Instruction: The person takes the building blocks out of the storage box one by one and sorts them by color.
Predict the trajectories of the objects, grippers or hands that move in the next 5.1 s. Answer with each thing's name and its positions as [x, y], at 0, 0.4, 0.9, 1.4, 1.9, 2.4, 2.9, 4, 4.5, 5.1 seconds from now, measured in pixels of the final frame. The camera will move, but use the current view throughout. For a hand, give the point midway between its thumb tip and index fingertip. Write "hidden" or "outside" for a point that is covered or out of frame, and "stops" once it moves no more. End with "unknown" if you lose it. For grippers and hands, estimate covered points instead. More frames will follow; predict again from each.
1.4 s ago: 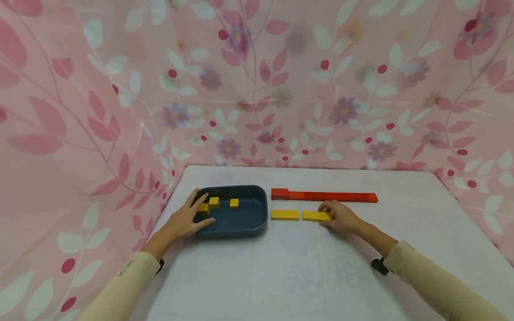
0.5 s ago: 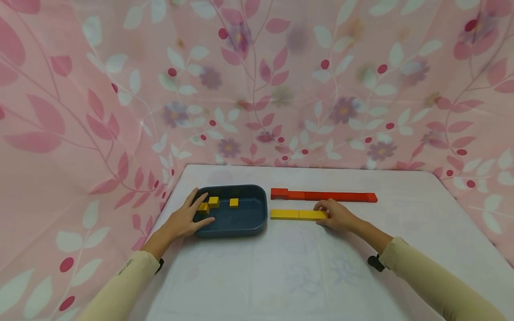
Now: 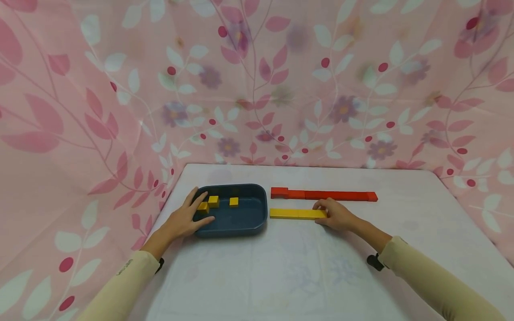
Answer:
yellow cube: [214, 202] [214, 202] [214, 202] [214, 202] [214, 202] [214, 202] [211, 202] [215, 212] [215, 214] [215, 209]
right hand: [313, 217] [313, 217] [314, 211] [288, 210] [254, 208] [216, 208] [203, 205] [208, 213] [208, 218] [209, 212]

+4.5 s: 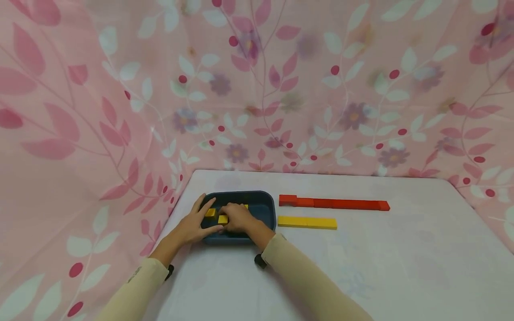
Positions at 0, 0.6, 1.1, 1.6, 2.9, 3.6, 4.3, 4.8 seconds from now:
yellow cube: [222, 220] [222, 215] [225, 210] [226, 212] [288, 219] [326, 219] [345, 219] [342, 222]
right hand: [215, 224] [217, 218] [217, 212] [218, 215] [278, 223] [316, 222] [336, 223] [335, 226]

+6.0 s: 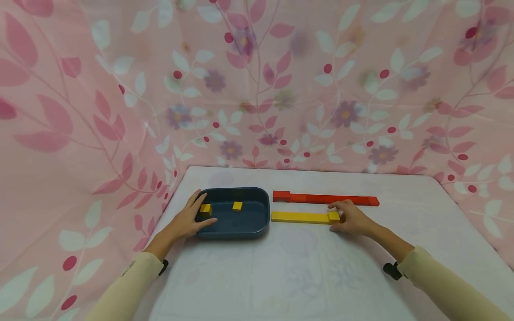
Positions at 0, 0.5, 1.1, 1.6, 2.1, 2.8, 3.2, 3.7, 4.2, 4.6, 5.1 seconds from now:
yellow cube: [206, 210] [206, 210] [206, 210] [206, 210] [206, 210] [206, 214] [206, 220] [212, 218] [215, 215] [219, 203] [236, 207]
right hand: [327, 219] [321, 210] [264, 231] [235, 217] [210, 210] [203, 218] [202, 225] [207, 222] [209, 220] [210, 206] [227, 213]

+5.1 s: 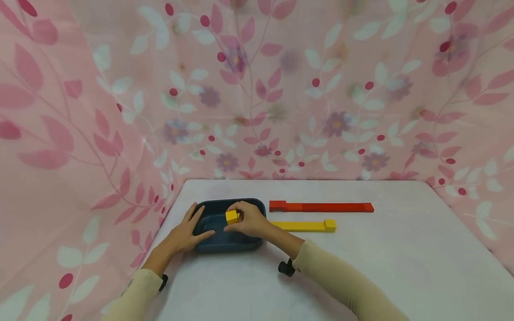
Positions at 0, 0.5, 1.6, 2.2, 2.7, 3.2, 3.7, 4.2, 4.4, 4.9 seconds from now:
yellow cube: [232, 217] [265, 219] [341, 216] [340, 221] stops
right hand: [223, 223] [258, 226] [336, 218] [337, 226] [334, 226] [333, 227] [336, 216] [324, 208] [318, 209] [297, 212]

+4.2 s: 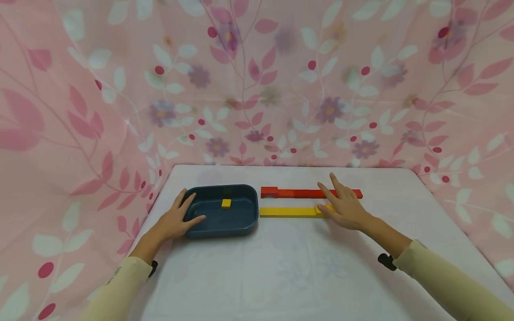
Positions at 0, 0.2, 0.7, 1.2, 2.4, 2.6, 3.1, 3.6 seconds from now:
right hand: [317, 196] [311, 197] [290, 200] [260, 198] [214, 208] [212, 207] [214, 214] [212, 212]

